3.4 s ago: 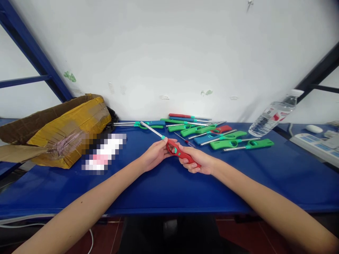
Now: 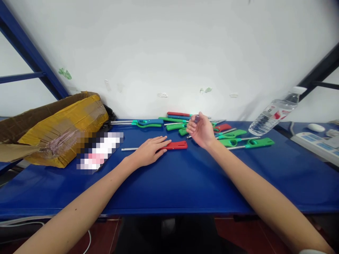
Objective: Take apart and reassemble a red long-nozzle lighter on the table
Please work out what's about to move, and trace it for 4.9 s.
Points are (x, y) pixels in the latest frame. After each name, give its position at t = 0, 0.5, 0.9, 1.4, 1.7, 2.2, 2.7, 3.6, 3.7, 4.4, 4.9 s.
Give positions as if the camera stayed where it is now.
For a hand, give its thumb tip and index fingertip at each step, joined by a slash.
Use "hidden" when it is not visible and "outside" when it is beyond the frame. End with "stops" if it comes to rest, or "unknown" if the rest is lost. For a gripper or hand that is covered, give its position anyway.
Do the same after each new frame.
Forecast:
right hand: (198, 110)/(194, 120) (188, 117)/(184, 124) (193, 118)/(188, 121) (193, 112)/(191, 119) (192, 115)/(189, 124) (191, 113)/(190, 123) (194, 107)/(194, 126) (192, 109)/(191, 124) (191, 113)/(189, 120) (189, 114)/(186, 121) (191, 114)/(192, 124)

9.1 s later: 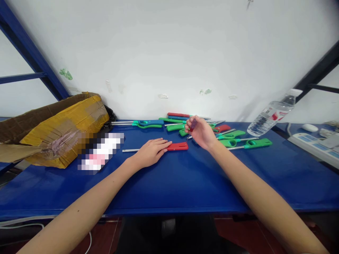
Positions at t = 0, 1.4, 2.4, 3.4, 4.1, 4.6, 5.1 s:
right hand: (194, 114)/(193, 122) (199, 110)/(195, 124) (197, 112)/(196, 124) (199, 112)/(199, 124) (200, 109)/(196, 122) (199, 109)/(197, 125) (201, 107)/(196, 124)

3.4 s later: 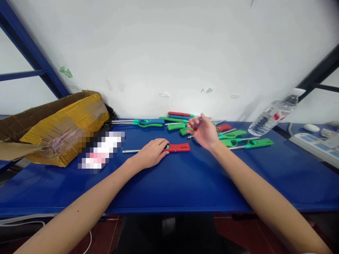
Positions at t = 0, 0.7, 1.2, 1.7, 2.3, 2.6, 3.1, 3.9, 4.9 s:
small screwdriver: (195, 128) (196, 128) (196, 127) (198, 128) (196, 128) (199, 126) (206, 124) hidden (205, 123)
right hand: (200, 111)/(200, 123) (201, 108)/(197, 121) (200, 108)/(198, 124) (203, 106)/(197, 123) (200, 109)/(198, 123) (206, 106)/(202, 126) (206, 110)/(208, 121) (188, 143)/(187, 143) (204, 121)/(199, 122)

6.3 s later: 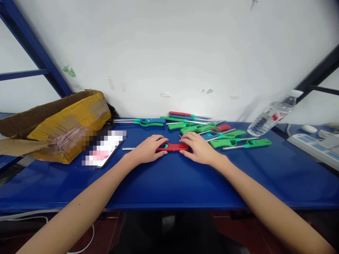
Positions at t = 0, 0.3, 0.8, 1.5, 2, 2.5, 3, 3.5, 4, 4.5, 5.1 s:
red long-nozzle lighter: (165, 147) (164, 147) (164, 147) (164, 147) (163, 146) (165, 145) (166, 144) (164, 145) (160, 144) (161, 141) (164, 141)
left hand: (166, 152)/(169, 141) (166, 151)/(168, 145) (166, 152)/(169, 144) (167, 152)/(168, 144) (167, 152)/(167, 144) (158, 149)/(160, 146) (159, 148)/(161, 146) (159, 151)/(161, 147) (156, 147)/(159, 148) (158, 145)/(157, 142) (161, 146)/(159, 147)
right hand: (182, 151)/(179, 142) (180, 151)/(177, 145) (181, 149)/(178, 146) (184, 147)/(180, 145) (184, 148)/(180, 145) (186, 147)/(181, 144) (186, 146)/(183, 146) (172, 150)/(171, 145) (167, 146)/(165, 146) (163, 144)/(164, 141) (167, 145)/(167, 142)

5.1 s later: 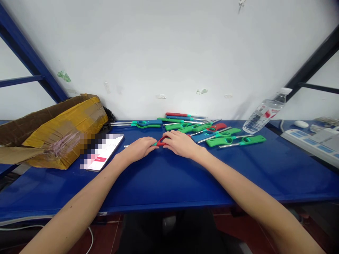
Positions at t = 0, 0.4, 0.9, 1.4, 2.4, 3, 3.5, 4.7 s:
red long-nozzle lighter: (162, 143) (162, 140) (162, 141) (162, 141) (168, 139) (161, 147) (161, 147) (157, 147)
left hand: (158, 147)/(157, 149) (160, 145)/(161, 142) (160, 145)/(161, 146) (160, 145)/(160, 144) (158, 142)/(156, 141) (159, 154)/(159, 140) (158, 152)/(158, 151) (155, 149)/(157, 150)
right hand: (164, 146)/(164, 143) (166, 142)/(164, 141) (165, 144)/(166, 141) (165, 144)/(165, 143) (172, 142)/(171, 142) (164, 149)/(164, 147) (167, 150)/(162, 144) (165, 148)/(163, 149)

